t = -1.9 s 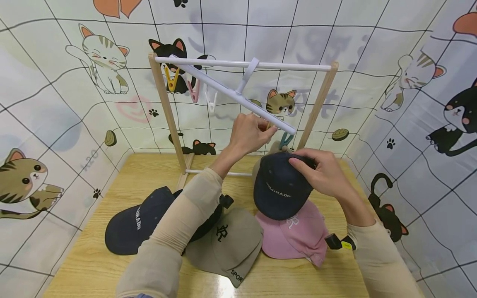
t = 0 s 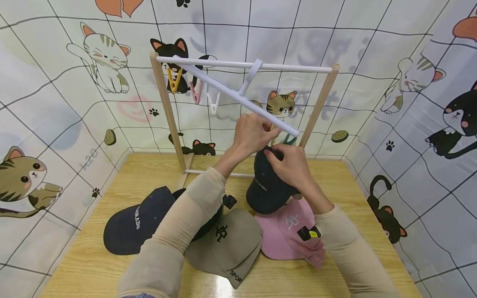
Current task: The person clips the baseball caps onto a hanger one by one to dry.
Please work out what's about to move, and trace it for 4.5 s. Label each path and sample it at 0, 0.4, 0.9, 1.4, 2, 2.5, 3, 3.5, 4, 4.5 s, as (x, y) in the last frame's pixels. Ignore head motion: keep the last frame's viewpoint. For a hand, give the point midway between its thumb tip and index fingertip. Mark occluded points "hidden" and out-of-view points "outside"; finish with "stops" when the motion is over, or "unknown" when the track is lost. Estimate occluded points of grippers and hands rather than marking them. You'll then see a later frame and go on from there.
navy baseball cap with white lettering: (269, 182) (266, 180) (265, 177) (265, 177) (264, 177) (267, 176) (267, 174) (269, 172) (266, 169) (262, 165)
right hand: (270, 153) (271, 151) (272, 151) (273, 150) (274, 149) (276, 147) (277, 145) (278, 144) (276, 145) (273, 147)

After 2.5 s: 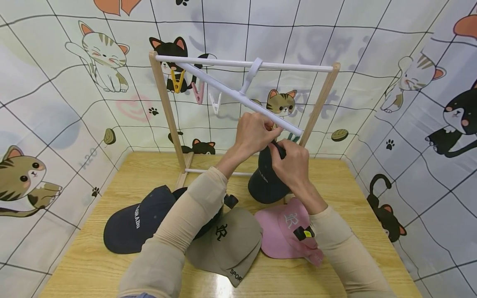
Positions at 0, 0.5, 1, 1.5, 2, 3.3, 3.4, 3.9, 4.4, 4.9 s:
navy baseball cap with white lettering: (267, 175) (268, 173) (270, 171) (267, 168) (263, 163) (268, 154) stops
left hand: (278, 132) (279, 132) (281, 130) (278, 131) (277, 125) (264, 130) (264, 132) (283, 159) (307, 188) (325, 208)
right hand: (276, 146) (277, 144) (278, 143) (276, 144) (273, 146) (279, 166) (281, 169) (299, 181) (328, 191) (345, 194)

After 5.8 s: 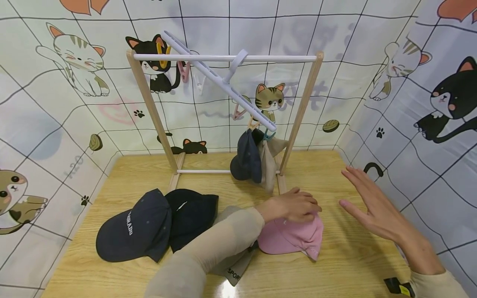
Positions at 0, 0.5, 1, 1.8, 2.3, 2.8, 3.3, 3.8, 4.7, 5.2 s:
pink baseball cap: (291, 231) (288, 230) (285, 227) (286, 222) (288, 215) (287, 217) (250, 210) (219, 200) (204, 191) (202, 192)
left hand: (322, 214) (316, 212) (312, 208) (299, 196) (290, 193) (276, 191) (246, 176) (216, 170) (195, 162) (194, 163)

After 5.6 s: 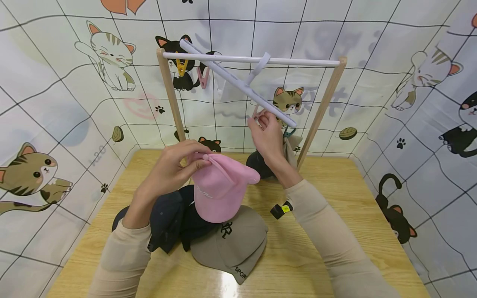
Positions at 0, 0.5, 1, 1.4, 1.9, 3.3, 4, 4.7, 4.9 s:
pink baseball cap: (222, 187) (222, 189) (221, 189) (220, 190) (220, 191) (243, 175) (249, 168) stops
white plastic hanger with colored clips: (244, 87) (248, 87) (250, 85) (253, 84) (248, 86) (245, 93) (244, 96) stops
left hand: (213, 162) (214, 164) (213, 165) (213, 166) (214, 167) (242, 144) (250, 140) stops
right hand: (257, 113) (264, 111) (265, 106) (267, 105) (266, 104) (258, 111) (258, 114) stops

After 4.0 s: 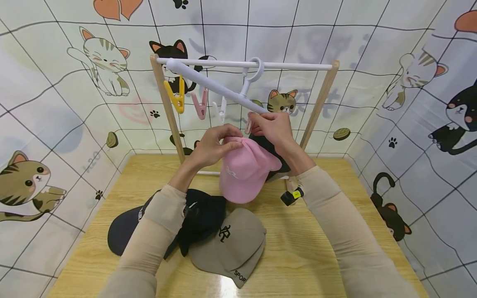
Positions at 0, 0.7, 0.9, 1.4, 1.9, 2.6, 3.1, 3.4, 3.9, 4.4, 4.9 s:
pink baseball cap: (245, 170) (246, 168) (248, 168) (244, 168) (246, 165) stops
left hand: (245, 142) (245, 142) (245, 141) (244, 137) (246, 132) (247, 132) (247, 130) (246, 130) (241, 139) (232, 164) (232, 196)
right hand: (252, 117) (251, 119) (250, 119) (251, 120) (250, 120) (251, 121) (254, 121) (255, 121) (257, 124) (262, 132) (257, 141)

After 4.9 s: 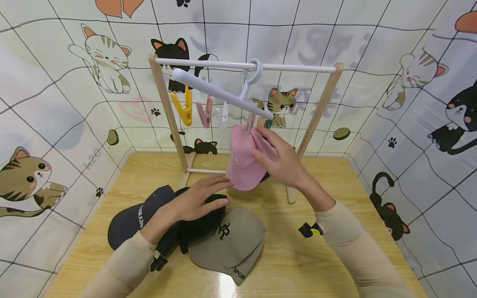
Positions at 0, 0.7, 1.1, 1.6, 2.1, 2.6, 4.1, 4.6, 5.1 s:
black baseball cap: (200, 220) (200, 220) (200, 220) (200, 220) (199, 217) (199, 216) (201, 209) (220, 200) (219, 190)
left hand: (232, 194) (228, 211) (224, 213) (222, 217) (219, 220) (218, 218) (212, 185) (217, 172) (221, 166)
right hand: (257, 140) (241, 136) (234, 130) (228, 123) (224, 116) (222, 114) (222, 115) (223, 116) (224, 119)

